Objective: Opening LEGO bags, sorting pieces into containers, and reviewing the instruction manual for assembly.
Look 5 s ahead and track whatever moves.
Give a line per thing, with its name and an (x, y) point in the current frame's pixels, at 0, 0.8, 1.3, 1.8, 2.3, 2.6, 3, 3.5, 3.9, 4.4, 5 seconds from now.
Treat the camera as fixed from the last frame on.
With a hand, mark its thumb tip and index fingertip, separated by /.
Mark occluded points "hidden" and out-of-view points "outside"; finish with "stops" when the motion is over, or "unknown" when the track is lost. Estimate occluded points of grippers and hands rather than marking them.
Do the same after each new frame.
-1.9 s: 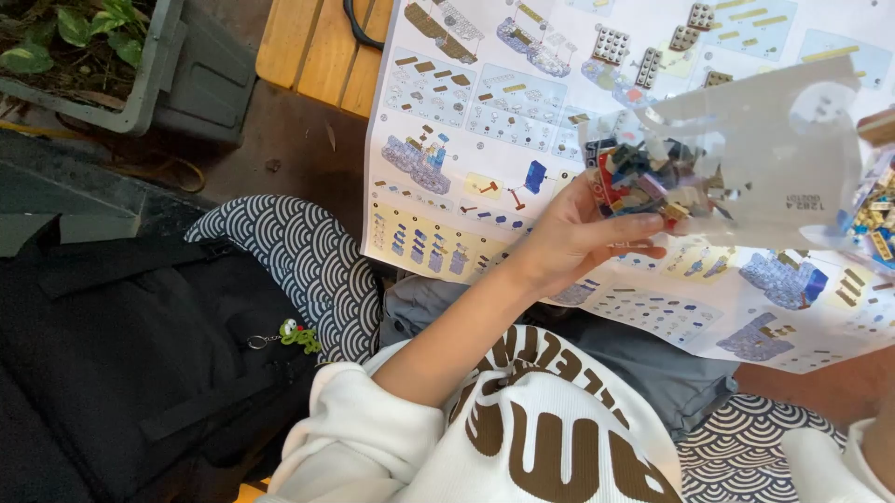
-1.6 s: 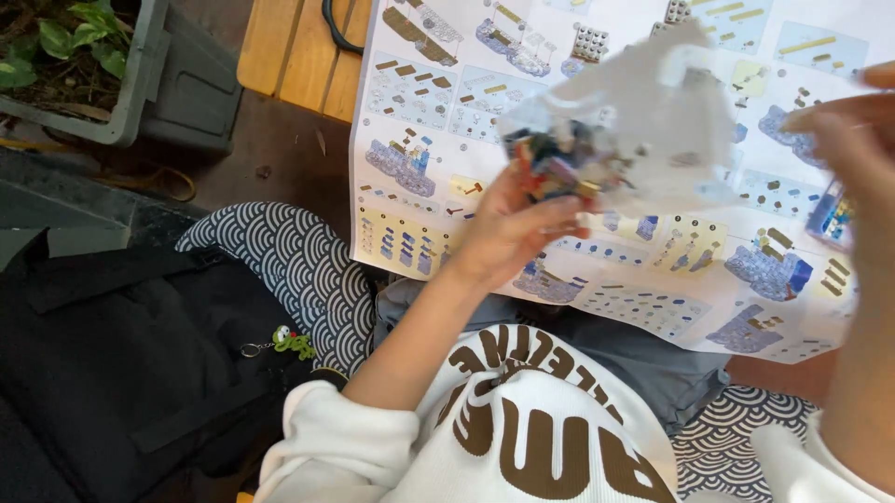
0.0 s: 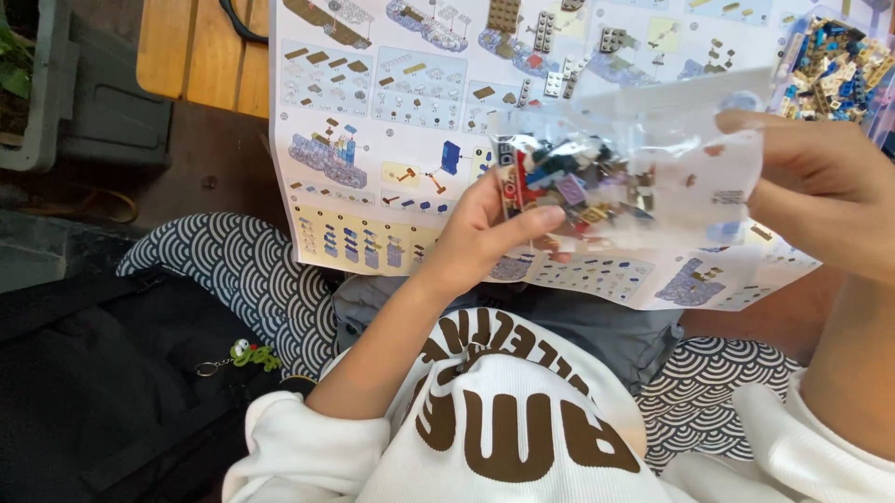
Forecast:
clear plastic bag of bricks: (626, 168) (651, 182) (688, 193) (649, 187) (624, 186) (621, 184) (623, 184) (632, 189) (628, 191) (639, 190) (651, 206)
left hand: (558, 219)/(555, 185) (540, 223)/(568, 169) (526, 180)/(509, 104) (570, 216)/(542, 120) (566, 202)/(516, 120) (564, 198)/(530, 119) (510, 196)/(506, 121) (545, 196)/(537, 129) (566, 197)/(560, 130) (538, 183)/(540, 139) (583, 209)/(580, 154)
right hand: (704, 185)/(657, 167) (735, 185)/(712, 141) (799, 204)/(794, 140) (685, 212)/(693, 203) (663, 185)/(634, 151) (621, 200)/(639, 196) (654, 194)/(661, 203) (674, 199)/(666, 207) (653, 210)/(639, 183) (667, 205)/(651, 176) (690, 216)/(669, 210)

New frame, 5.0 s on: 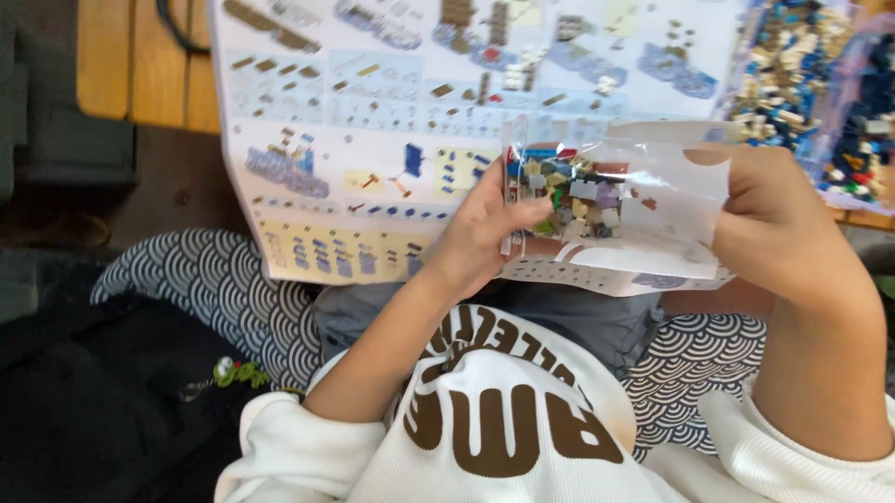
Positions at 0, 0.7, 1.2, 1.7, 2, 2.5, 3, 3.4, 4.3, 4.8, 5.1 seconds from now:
clear plastic bag of bricks: (615, 196) (828, 287) (837, 304) outside outside outside outside outside (727, 256) (586, 217) (607, 222)
left hand: (547, 204)/(544, 146) (761, 275)/(742, 223) (764, 291)/(760, 258) (858, 292)/(845, 256) outside outside outside outside (602, 221)/(595, 241) (501, 243)/(502, 243) (490, 238)/(507, 185)
right hand: (653, 204)/(633, 199) (883, 301)/(840, 293) (891, 323)/(848, 304) outside outside outside outside outside (812, 324)/(805, 301) (610, 237)/(641, 250) (640, 239)/(670, 255)

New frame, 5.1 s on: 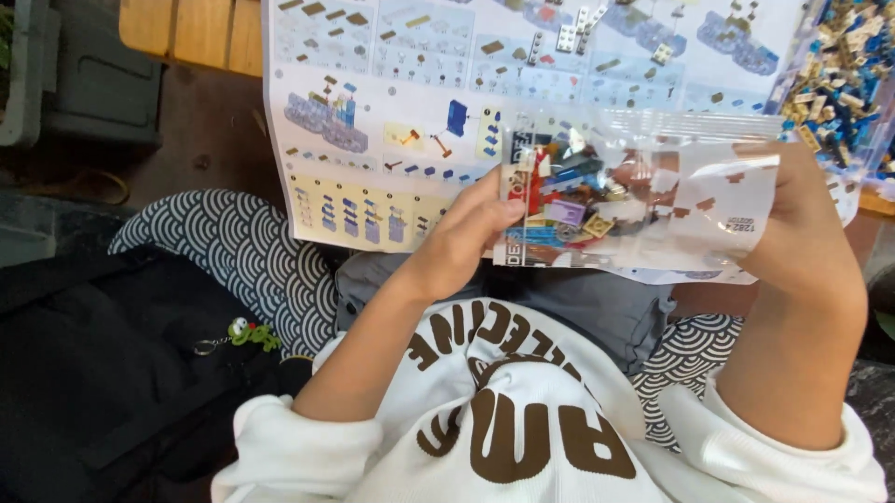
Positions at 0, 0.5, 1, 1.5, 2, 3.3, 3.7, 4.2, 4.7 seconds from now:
clear plastic bag of bricks: (636, 191) (667, 206) (676, 202) (670, 197) (669, 207) (601, 175) (628, 204) (663, 211) (676, 196)
left hand: (517, 198)/(535, 153) (549, 200)/(537, 232) (552, 203)/(599, 167) (579, 212)/(584, 136) (576, 199)/(538, 140) (526, 160)/(548, 121) (550, 179)/(575, 138) (577, 190)/(601, 146) (586, 208)/(574, 135)
right hand: (668, 211)/(698, 229) (700, 221)/(748, 248) (704, 213)/(727, 227) (700, 215)/(705, 196) (681, 241)/(691, 230) (719, 191)/(756, 200) (727, 196)/(740, 194) (714, 210)/(742, 180) (727, 210)/(730, 203)

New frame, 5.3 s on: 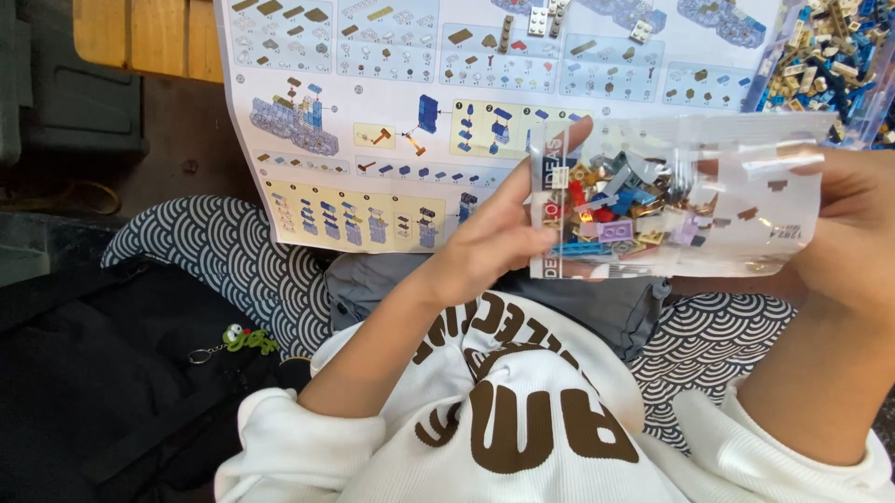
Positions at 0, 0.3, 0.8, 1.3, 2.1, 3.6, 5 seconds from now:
clear plastic bag of bricks: (674, 196) (673, 192) (678, 191) (688, 190) (663, 205) (634, 247) (646, 236)
left hand: (562, 233)/(578, 124) (550, 213)/(570, 127) (545, 230)/(573, 132) (589, 220)/(553, 229) (563, 186)/(594, 214) (545, 195)/(606, 168) (570, 224)/(594, 173)
right hand: (719, 206)/(722, 167) (722, 191)/(717, 160) (738, 181)/(724, 144) (813, 137)/(774, 232) (804, 221)/(706, 229) (677, 265)/(626, 230) (651, 262)/(683, 233)

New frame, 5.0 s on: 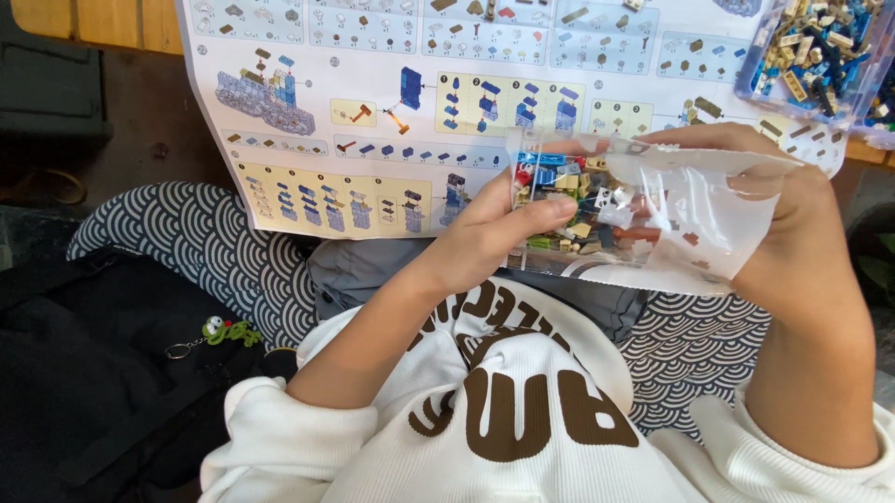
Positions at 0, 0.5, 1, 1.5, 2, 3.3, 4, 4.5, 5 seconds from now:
clear plastic bag of bricks: (643, 214) (638, 207) (640, 209) (695, 189) (802, 218) outside outside outside outside
small white brick plate: hidden hidden hidden (867, 173) outside hidden hidden hidden hidden
left hand: (565, 202)/(589, 147) (556, 199)/(583, 141) (555, 194)/(577, 137) (583, 171)/(619, 180) (679, 186)/(725, 187) (786, 95)/outside outside outside unknown
right hand: (647, 240)/(681, 209) (642, 242)/(691, 198) (637, 230)/(662, 188) (864, 179)/outside outside outside outside outside (889, 61)/outside

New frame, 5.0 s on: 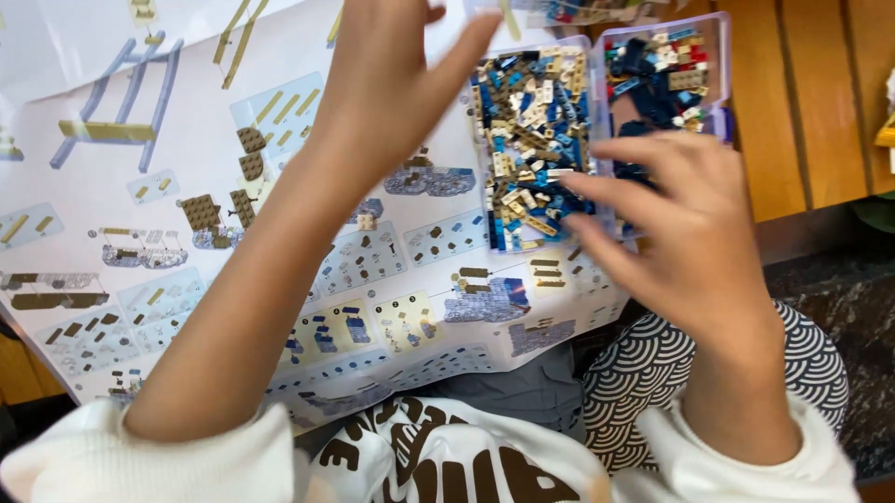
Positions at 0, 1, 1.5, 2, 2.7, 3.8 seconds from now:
right hand: (575, 215)/(575, 170) (565, 223)/(534, 192) (584, 253)/(568, 236) (576, 189)/(539, 146) (547, 267)/(514, 222) (560, 242)/(527, 218)

